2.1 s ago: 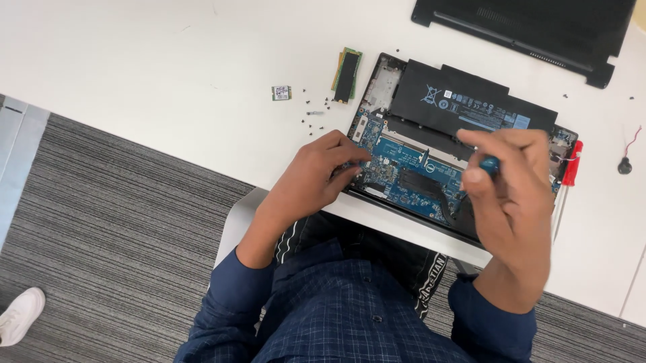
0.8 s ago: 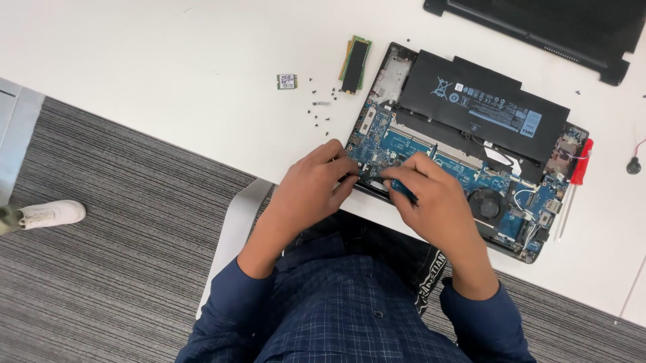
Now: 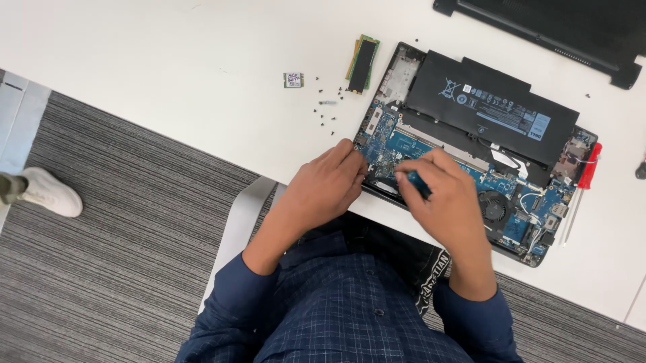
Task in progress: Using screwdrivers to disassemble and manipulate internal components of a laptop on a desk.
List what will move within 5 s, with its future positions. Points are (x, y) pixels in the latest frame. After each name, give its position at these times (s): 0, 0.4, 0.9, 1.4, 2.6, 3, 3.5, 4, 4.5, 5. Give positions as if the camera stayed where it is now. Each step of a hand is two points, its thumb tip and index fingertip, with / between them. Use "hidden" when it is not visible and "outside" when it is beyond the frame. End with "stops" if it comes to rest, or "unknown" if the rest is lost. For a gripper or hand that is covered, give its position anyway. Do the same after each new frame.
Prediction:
blue-handled screwdriver: (417, 183) (515, 178) hidden hidden (555, 199) (549, 200) (544, 192) (549, 194) stops
stack of green and black RAM sticks: (361, 64) (361, 64) (361, 64) (361, 64) (361, 64) (361, 64) (367, 63) (368, 60) (369, 48) (371, 53)
left hand: (362, 178)/(358, 170) (367, 152)/(377, 134) (383, 214)/(408, 120) (373, 206)/(417, 127) (377, 211)/(412, 129) (367, 206)/(387, 96) (355, 208)/(373, 97) (354, 205)/(371, 97) (383, 108)/(364, 105) (369, 94)/(369, 95)
right hand: (396, 177)/(398, 168) (493, 165)/(501, 156) (427, 213)/(473, 147) (433, 220)/(472, 152) (537, 193)/(540, 177) (525, 197)/(534, 180) (513, 188)/(529, 188) (519, 192)/(531, 187) (528, 193)/(527, 185) (527, 193)/(525, 185)

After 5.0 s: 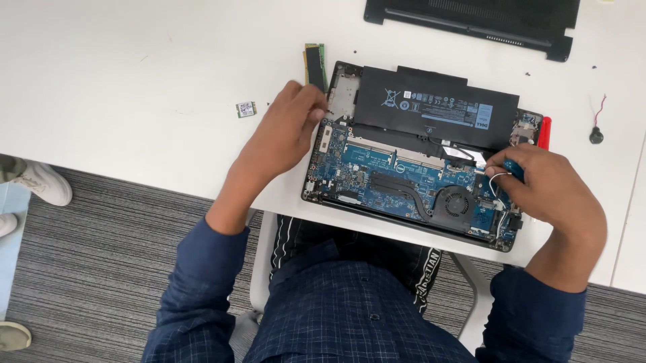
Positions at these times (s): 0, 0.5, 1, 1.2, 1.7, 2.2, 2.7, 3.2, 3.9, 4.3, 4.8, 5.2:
blue-handled screwdriver: (514, 168) (447, 141) (341, 124) (342, 126) (341, 119) (343, 116) (346, 115) (347, 114) (418, 149) (375, 219) stops
left hand: (319, 108)/(320, 109) (312, 170)/(310, 161) (310, 169)/(309, 160) (310, 167)/(310, 159) (310, 168)/(310, 159) (310, 166)/(309, 157) (311, 167)/(311, 159) (311, 167)/(311, 159) (318, 185)/(320, 171) (331, 189)/(330, 182) stops
right hand: (494, 175)/(492, 168) (435, 138)/(432, 129) (348, 144)/(345, 127) (342, 133)/(346, 123) (337, 126)/(350, 117) (338, 124)/(354, 117) (338, 122)/(352, 114) (339, 122)/(353, 114) (379, 142)/(381, 135) (360, 211)/(357, 196) stops

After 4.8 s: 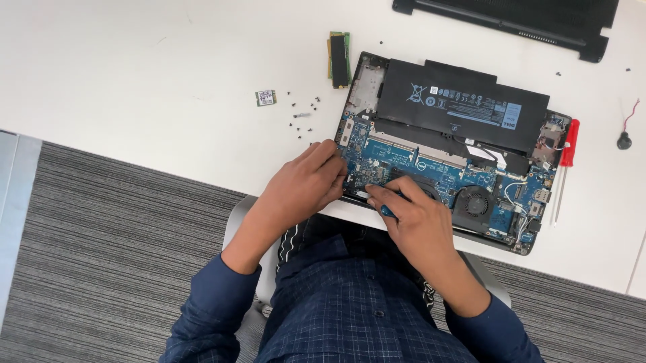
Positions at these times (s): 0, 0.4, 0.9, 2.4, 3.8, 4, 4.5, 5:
blue-handled screwdriver: (387, 211) (387, 210) (389, 210) (435, 183) (413, 190) (399, 189) (346, 185) (411, 191)
right hand: (370, 205)/(367, 189) (370, 206)/(369, 191) (371, 205)/(370, 191) (429, 187)/(437, 177) (396, 196)/(409, 176) (377, 193)/(394, 175) (333, 189)/(345, 178) (391, 188)/(408, 179)

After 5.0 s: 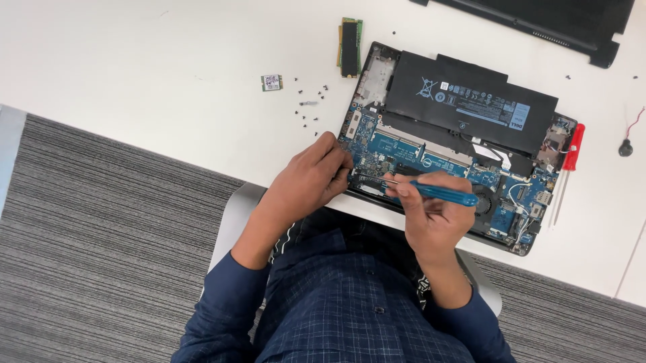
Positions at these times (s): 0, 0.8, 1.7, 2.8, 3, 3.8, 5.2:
blue-handled screwdriver: (426, 190) (510, 134) (589, 165) (600, 170) stops
red-handled screwdriver: (569, 167) (569, 167) (569, 167) (436, 190) (424, 182) (401, 170) (424, 178)
right hand: (403, 185)/(420, 178) (498, 128)/(526, 130) (589, 170)/(601, 181) (407, 189)/(408, 180) (392, 181)/(394, 176) (375, 169)/(390, 169) (390, 162)/(398, 181)

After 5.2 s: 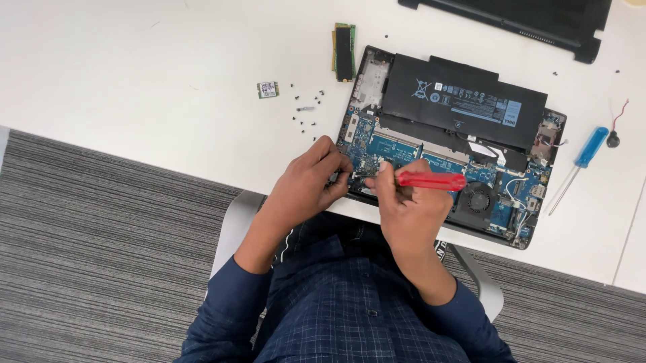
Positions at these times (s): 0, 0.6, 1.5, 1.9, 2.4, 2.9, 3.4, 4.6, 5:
red-handled screwdriver: (416, 179) (465, 193) (426, 209) (445, 157) (432, 125) (430, 125) (427, 125) (449, 147) (446, 149)
left hand: (344, 178)/(343, 169) (344, 178)/(347, 168) (343, 176)/(346, 169) (344, 177)/(350, 168) (346, 184)/(354, 176) (337, 182)/(353, 180) (336, 179)/(353, 176) (368, 185)/(372, 176) (368, 186)/(368, 182)
right hand: (382, 165)/(390, 183) (443, 182)/(433, 181) (399, 195)/(398, 186) (409, 161)/(403, 157) (410, 141)/(401, 141) (410, 143)/(401, 142) (407, 144)/(399, 140) (417, 160)/(415, 151) (416, 161)/(412, 152)

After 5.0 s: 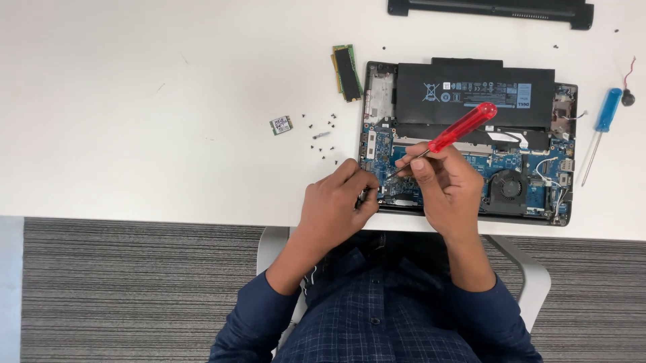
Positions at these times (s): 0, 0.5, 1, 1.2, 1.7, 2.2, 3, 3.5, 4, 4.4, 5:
red-handled screwdriver: (442, 141) (446, 142) (445, 145) (446, 145) (443, 195) (445, 201) (440, 207) (443, 206) (440, 206) (448, 185) (442, 179)
left hand: (373, 191)/(372, 187) (372, 195)/(369, 190) (367, 186)/(359, 186) (369, 180)/(364, 177) (368, 173)/(369, 170) (368, 176)/(371, 172) (375, 176)/(374, 172) (381, 173)/(381, 167) (380, 172)/(380, 167) (387, 167)/(389, 151) (382, 171)/(386, 145)
right hand: (415, 159)/(409, 151) (418, 161)/(412, 152) (417, 160)/(413, 151) (417, 160)/(413, 150) (417, 180)/(422, 175) (422, 176)/(430, 172) (423, 180)/(427, 175) (424, 179)/(427, 174) (423, 179)/(425, 175) (433, 158)/(441, 148) (428, 150)/(432, 141)

